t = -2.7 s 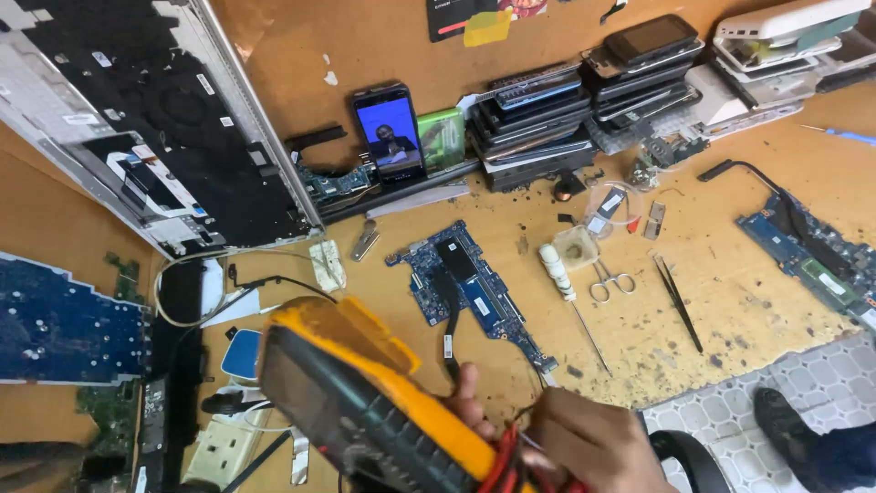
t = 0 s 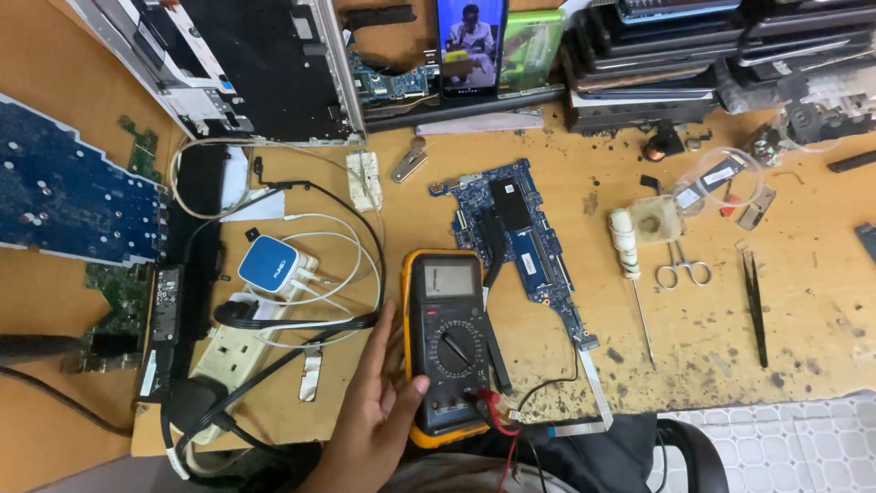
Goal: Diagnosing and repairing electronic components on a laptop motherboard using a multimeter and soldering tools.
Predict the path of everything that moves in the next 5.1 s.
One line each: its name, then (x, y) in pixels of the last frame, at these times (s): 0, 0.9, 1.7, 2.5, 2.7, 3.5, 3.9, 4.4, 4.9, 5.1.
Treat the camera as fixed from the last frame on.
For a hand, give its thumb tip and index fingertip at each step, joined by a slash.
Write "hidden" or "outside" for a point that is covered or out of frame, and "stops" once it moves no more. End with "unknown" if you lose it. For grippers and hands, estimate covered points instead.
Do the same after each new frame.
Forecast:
yellow and black multimeter: (446, 345) (430, 329) stops
red test probe: hidden hidden (652, 446) (648, 344) (646, 344) (639, 349) stops
black test probe: hidden (457, 415) (587, 425) (591, 393) (579, 394) (568, 379) (563, 372) (555, 362) stops
left hand: (421, 374)/(389, 300) (500, 397)/(527, 379) (588, 473)/(594, 436) (603, 377)/(599, 374) (590, 380)/(585, 384) (571, 385)/(569, 359) (569, 359)/(569, 348) (562, 348)/(565, 342) stops

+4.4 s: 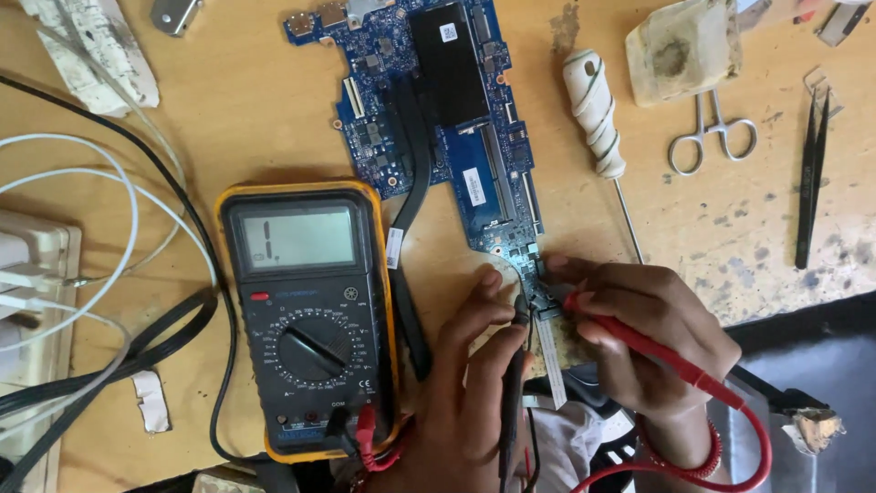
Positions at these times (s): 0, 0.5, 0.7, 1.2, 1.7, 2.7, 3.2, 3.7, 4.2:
black test probe: (513, 383) (519, 375) (519, 374) (520, 371) (519, 371) (525, 372) (524, 370) stops
left hand: (524, 353)/(528, 344) (531, 344)/(529, 334) (525, 344)/(529, 333) (525, 331)/(530, 332) (525, 329)/(531, 332) (528, 331)/(532, 324) (530, 331)/(532, 328) (526, 330)/(529, 323) (527, 332)/(532, 315)
right hand: (589, 323)/(582, 298) (584, 323)/(584, 295) (587, 321)/(587, 297) (579, 318)/(580, 298) (575, 321)/(573, 297) (582, 312)/(577, 295) stops

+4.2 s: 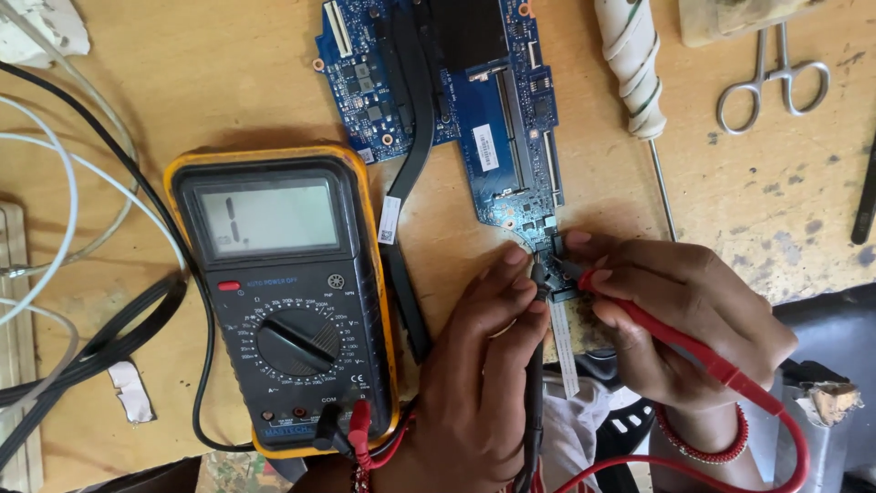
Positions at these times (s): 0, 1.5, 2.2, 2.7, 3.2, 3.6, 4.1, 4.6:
red test probe: (668, 336) (672, 336) (672, 333) (669, 327) (667, 331) (664, 334) (663, 337) (694, 307)
left hand: (543, 329)/(548, 309) (542, 326)/(545, 309) (529, 321)/(542, 301) (523, 315)/(540, 304) (529, 304)/(544, 304) (533, 310)/(544, 305) stops
right hand: (603, 299)/(600, 278) (601, 301)/(598, 280) (601, 307)/(600, 284) (597, 295)/(600, 269) (595, 297)/(597, 273) (588, 305)/(596, 275) (592, 308)/(593, 274) (617, 283)/(637, 263)

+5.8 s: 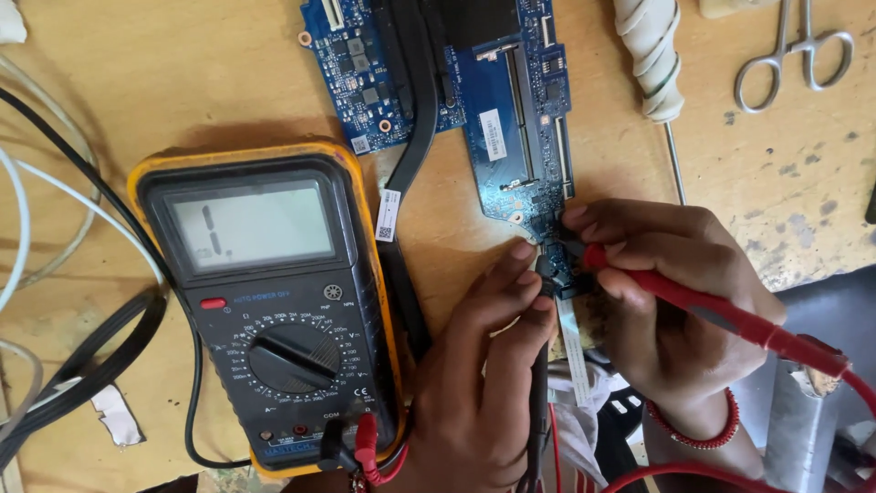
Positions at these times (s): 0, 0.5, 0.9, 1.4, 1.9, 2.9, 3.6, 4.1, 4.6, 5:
red test probe: (695, 303) (692, 304) (690, 309) (689, 312) (700, 310) (726, 287) (723, 288) (710, 296) (717, 290) (703, 295)
black test probe: (539, 367) (538, 367) (537, 371) (538, 371) (535, 371) (544, 351) (553, 349) stops
left hand: (545, 316)/(552, 309) (542, 316)/(547, 305) (547, 314)/(550, 311) (546, 318)/(551, 317) (549, 320)/(548, 305) (549, 319)/(544, 306) (572, 324)/(558, 285) (574, 323)/(559, 286) (562, 311)/(558, 285) (560, 314)/(557, 282)
right hand: (616, 271)/(621, 254) (616, 271)/(621, 254) (610, 270)/(617, 255) (613, 276)/(619, 259) (624, 282)/(631, 259) (648, 265)/(650, 239) (638, 255)/(643, 242) (629, 254)/(629, 245) stops

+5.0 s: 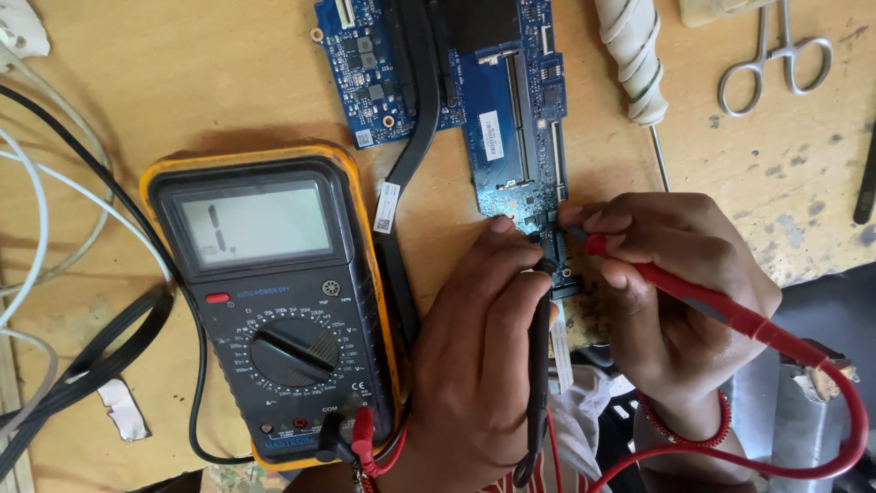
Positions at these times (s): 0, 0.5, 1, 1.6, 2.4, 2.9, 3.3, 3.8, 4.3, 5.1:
red test probe: (684, 292) (687, 293) (689, 290) (702, 210) (686, 225) (715, 238) (725, 275) (743, 393) (680, 434) (665, 396)
black test probe: (539, 342) (539, 342) (541, 343) (546, 350) (542, 345) (539, 357) (585, 437) outside (532, 491) (517, 433)
blue laptop motherboard with heat pipe: (471, 73) (471, 73) (471, 73) (471, 73) (471, 73) (471, 73) (484, 86) (476, 84) stops
left hand: (546, 309)/(545, 280) (546, 311)/(545, 282) (549, 310)/(544, 281) (543, 310)/(549, 285) (545, 308)/(545, 282) (546, 323)/(546, 291) (612, 435)/(592, 412) outside outside/(545, 473) (528, 390)/(546, 383)
right hand: (614, 256)/(616, 241) (618, 260)/(619, 245) (621, 262)/(620, 242) (614, 215)/(614, 196) (607, 212)/(610, 203) (629, 228)/(633, 212) (642, 246)/(664, 222) (664, 385)/(687, 367) (579, 410)/(589, 402) (583, 368)/(594, 362)

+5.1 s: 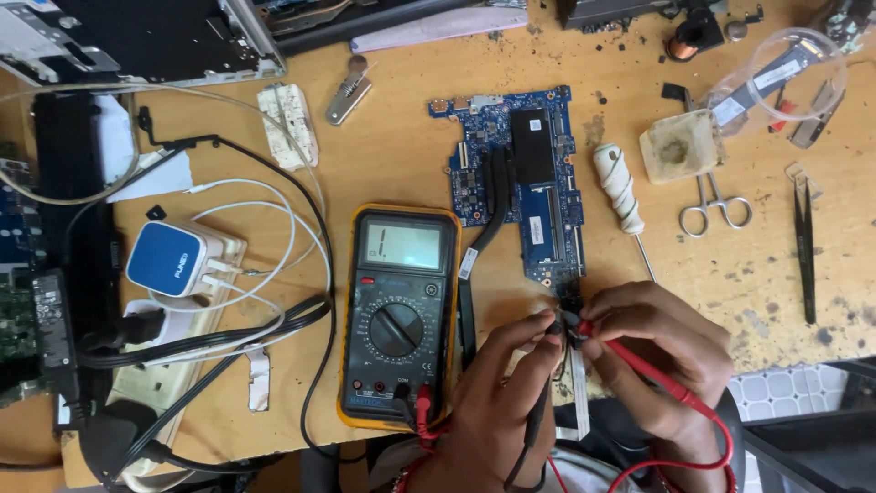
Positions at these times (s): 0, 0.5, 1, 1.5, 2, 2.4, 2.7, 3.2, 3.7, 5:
red test probe: (637, 363) (653, 326) (652, 320) (650, 325) (660, 327) (658, 329) (652, 331) stops
black test probe: (539, 390) (531, 343) (534, 335) (542, 335) stops
left hand: (549, 365)/(560, 350) (541, 333)/(543, 318) (542, 328)/(544, 314) (548, 326)/(548, 319) stops
right hand: (584, 341)/(592, 343) (608, 291)/(613, 294) (610, 290)/(612, 290) (605, 295)/(616, 294) (610, 305)/(614, 300) (605, 307)/(611, 302) (599, 307)/(603, 302) stops

